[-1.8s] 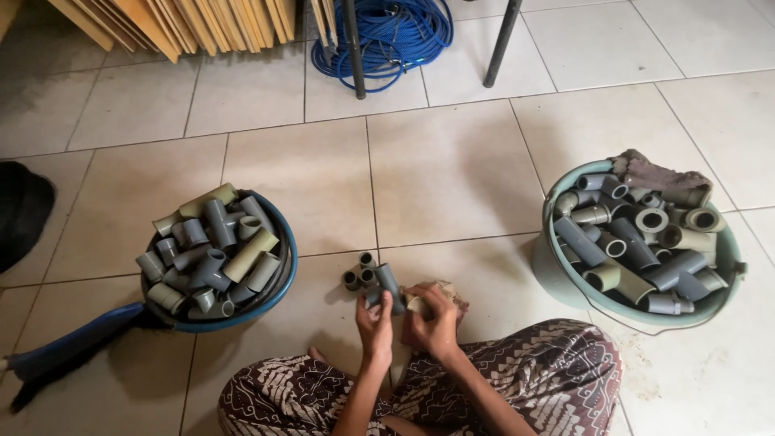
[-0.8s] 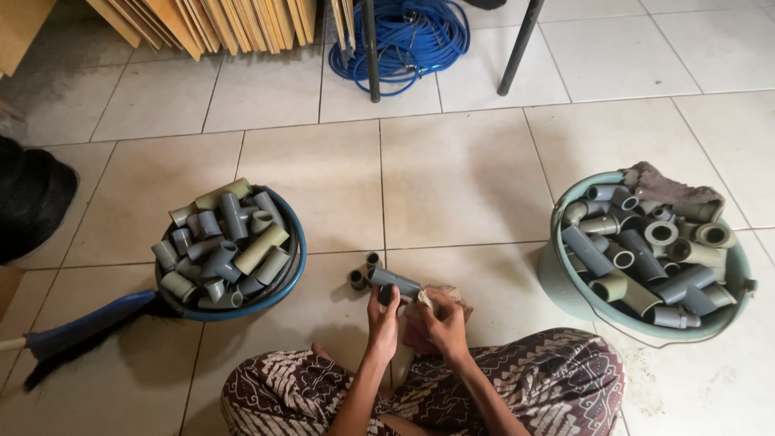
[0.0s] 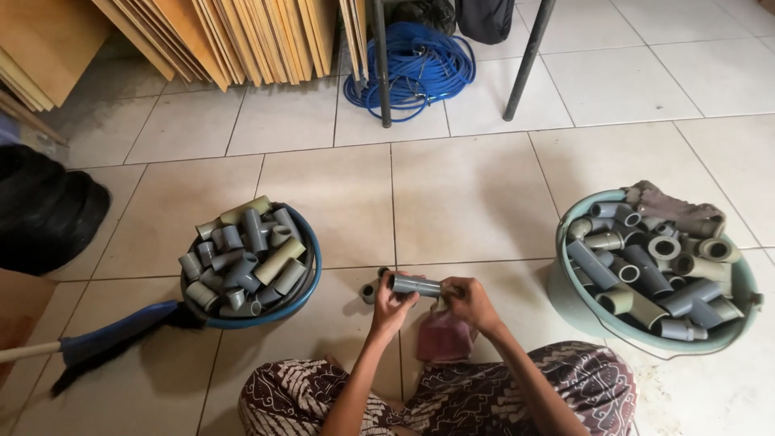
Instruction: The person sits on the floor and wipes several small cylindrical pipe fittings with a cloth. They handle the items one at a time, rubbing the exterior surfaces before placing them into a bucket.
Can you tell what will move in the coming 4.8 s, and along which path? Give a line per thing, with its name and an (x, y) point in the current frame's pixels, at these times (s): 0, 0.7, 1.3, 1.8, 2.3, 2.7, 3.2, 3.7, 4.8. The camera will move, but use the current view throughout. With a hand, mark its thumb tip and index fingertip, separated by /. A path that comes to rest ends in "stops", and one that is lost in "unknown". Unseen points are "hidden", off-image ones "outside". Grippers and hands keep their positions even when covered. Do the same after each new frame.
gray PVC tee fitting: (414, 286) (414, 282) (417, 278) (418, 278) (423, 276) (419, 273) (433, 282) (422, 284) (421, 285)
pink and beige cloth: (444, 328) (444, 328) (437, 318) (439, 315) (437, 311) (435, 316) (442, 316) (436, 318) (433, 321)
left hand: (421, 294)/(408, 278) (424, 289)/(410, 270) (422, 279)/(416, 268) (423, 278)/(420, 263) (416, 279)/(419, 265) (417, 280)/(415, 262) (433, 296)/(426, 268) (417, 293)/(413, 262) (425, 287)/(428, 287)
right hand: (445, 297)/(437, 293) (448, 294)/(439, 290) (441, 289)/(437, 282) (441, 297)/(427, 280) (436, 276)/(432, 264) (438, 301)/(426, 285) (449, 289)/(438, 274) (445, 291)/(435, 281) (436, 293)/(427, 273)

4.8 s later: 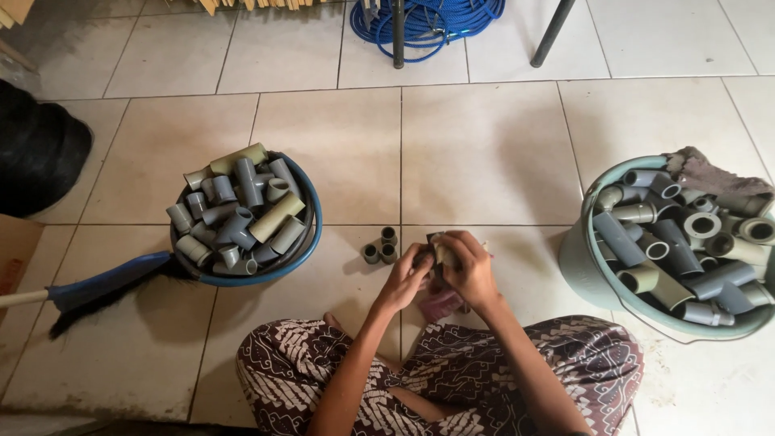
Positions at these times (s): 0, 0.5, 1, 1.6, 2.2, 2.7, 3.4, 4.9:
left hand: (434, 256)/(436, 256) (422, 251)/(427, 257) (420, 247)/(426, 250) (414, 243)/(419, 251) (422, 230)/(432, 239) (403, 228)/(416, 239) (435, 250)/(438, 253) (428, 254)/(423, 236)
right hand: (445, 261)/(437, 240) (446, 269)/(434, 247) (445, 266)/(437, 247) (442, 255)/(443, 253) (453, 242)/(453, 239) (445, 272)/(437, 261) (451, 255)/(445, 240) (458, 271)/(451, 269)

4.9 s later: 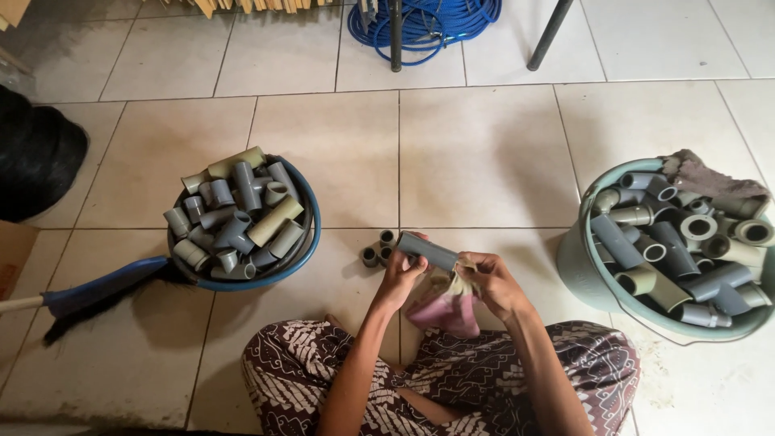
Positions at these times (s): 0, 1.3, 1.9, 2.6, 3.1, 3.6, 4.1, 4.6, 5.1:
pink and beige cloth: (447, 304) (446, 294) (443, 299) (447, 294) (441, 296) (443, 294) (447, 284) stops
left hand: (431, 256)/(425, 238) (450, 262)/(437, 246) (451, 264)/(440, 245) (423, 249)/(408, 238) (412, 237)/(425, 238) (433, 241)/(447, 259) (433, 251)/(442, 225) (422, 250)/(444, 235) (435, 256)/(441, 236)
right hand: (460, 272)/(453, 270) (460, 259)/(455, 244) (452, 264)/(444, 250) (452, 250)/(451, 249) (440, 258)/(441, 252) (454, 243)/(451, 242) (461, 236)/(458, 243) (465, 256)/(457, 247) (467, 259)/(456, 244)

